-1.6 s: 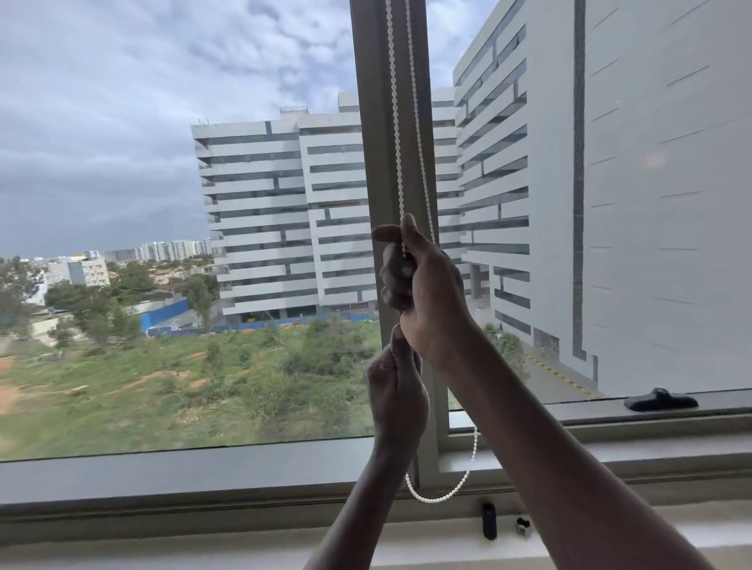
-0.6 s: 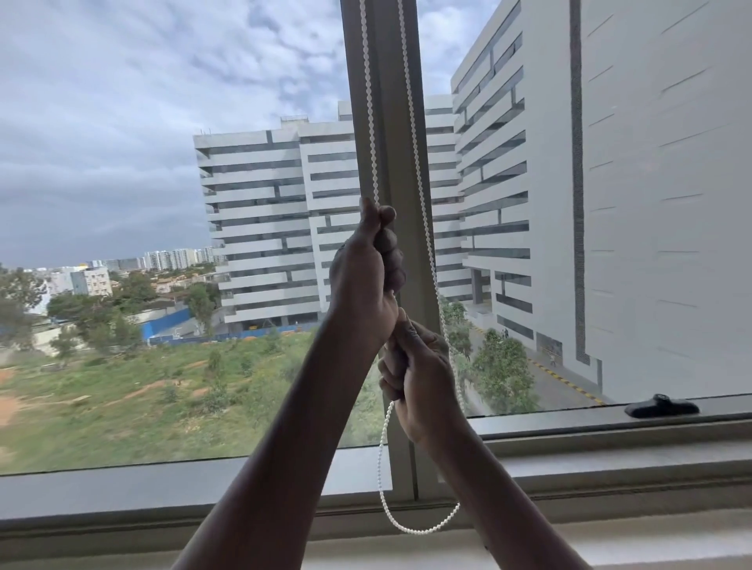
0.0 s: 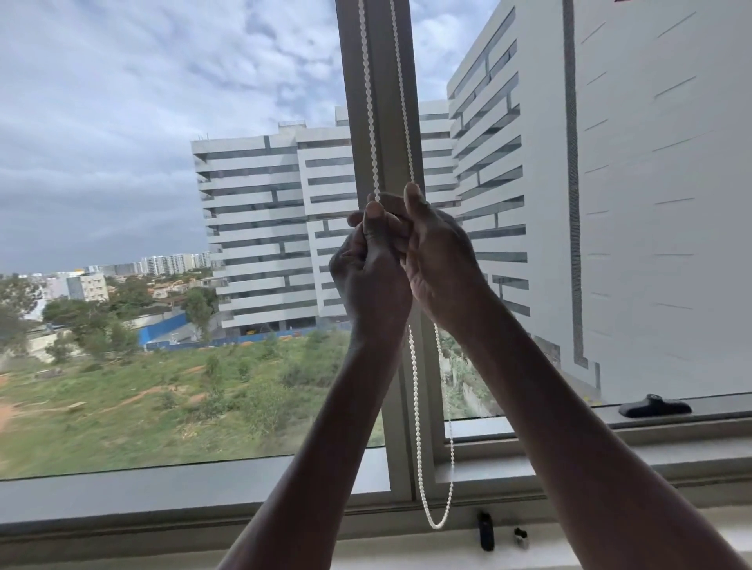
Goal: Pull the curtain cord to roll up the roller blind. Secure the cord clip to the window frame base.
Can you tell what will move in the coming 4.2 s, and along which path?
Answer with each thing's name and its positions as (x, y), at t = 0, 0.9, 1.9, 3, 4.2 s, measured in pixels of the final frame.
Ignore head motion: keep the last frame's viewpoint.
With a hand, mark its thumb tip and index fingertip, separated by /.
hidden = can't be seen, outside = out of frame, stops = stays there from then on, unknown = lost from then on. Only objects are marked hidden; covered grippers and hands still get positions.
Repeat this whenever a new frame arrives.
white beaded blind cord loop: (381, 235) (390, 248) (418, 300) (412, 365) (412, 365)
left hand: (374, 210)/(409, 231) (390, 235)/(405, 278) (400, 445)/(431, 464) (405, 522)/(401, 483) (466, 557)/(467, 531)
right hand: (409, 191)/(367, 204) (394, 163)/(369, 171) (419, 412)/(396, 424) (491, 508)/(497, 477) (488, 531)/(486, 513)

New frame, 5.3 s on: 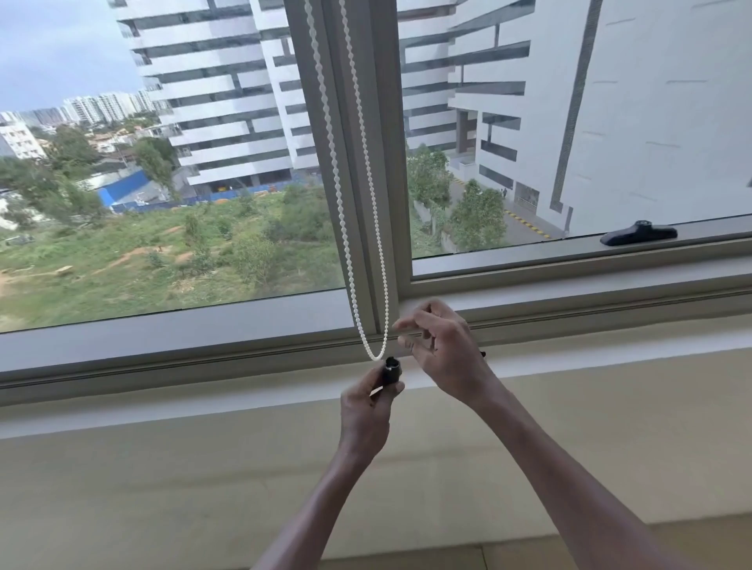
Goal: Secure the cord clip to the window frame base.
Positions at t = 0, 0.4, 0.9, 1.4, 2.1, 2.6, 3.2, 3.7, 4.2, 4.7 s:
white beaded blind cord loop: (376, 200) (392, 189) (419, 185) (438, 180) (406, 191) (390, 191) (402, 191) (401, 185) (394, 181) (394, 175)
black oblong cord weight: (390, 373) (380, 373) (390, 372) (403, 348) (418, 329) (414, 320) (413, 320) (413, 323) (414, 331) (405, 335)
small silver cord clip: (483, 354) (483, 354) (483, 354) (483, 354) (483, 354) (484, 353) (461, 313) (432, 298) (422, 311) (412, 317)
left hand: (399, 386)/(402, 371) (390, 383)/(394, 364) (401, 376)/(408, 364) (412, 360)/(413, 344) (422, 342)/(424, 328) (418, 335)/(420, 320) (417, 334)/(418, 320) (421, 335)/(422, 311) (423, 343)/(423, 313) (416, 344)/(423, 318)
right hand: (406, 338)/(397, 323) (393, 351)/(380, 346) (407, 348)/(391, 351) (422, 324)/(412, 311) (495, 353)/(490, 349) (483, 362)/(486, 365) (463, 315)/(455, 310) (432, 304)/(428, 282) (425, 310)/(412, 286) (420, 318)/(402, 299)

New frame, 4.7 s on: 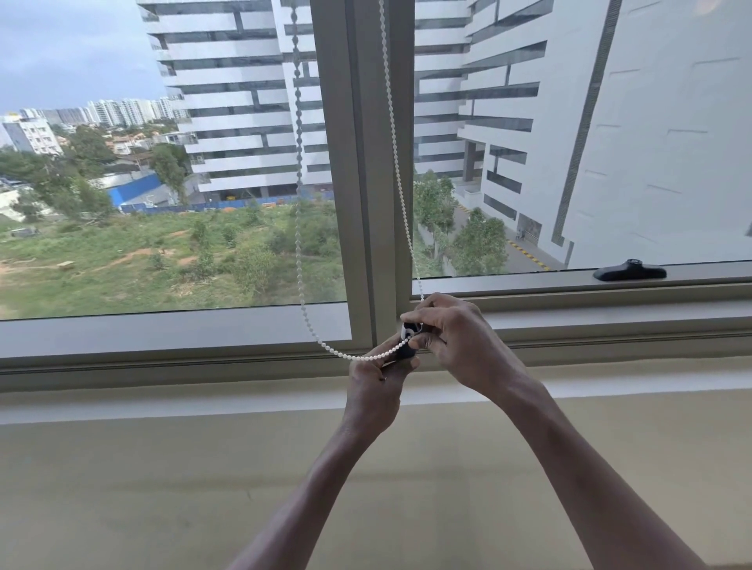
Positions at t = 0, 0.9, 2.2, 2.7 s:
white beaded blind cord loop: (402, 200) (417, 197) (390, 205) (386, 207)
black oblong cord weight: (403, 349) (394, 347) (387, 381) (387, 379)
small silver cord clip: (411, 330) (399, 332) (390, 371) (391, 368)
left hand: (412, 359)/(421, 335) (403, 359)/(407, 340) (389, 398)/(396, 374) (385, 398)/(395, 370)
right hand: (418, 335)/(402, 315) (411, 332)/(391, 320) (394, 394)/(390, 373) (391, 392)/(388, 374)

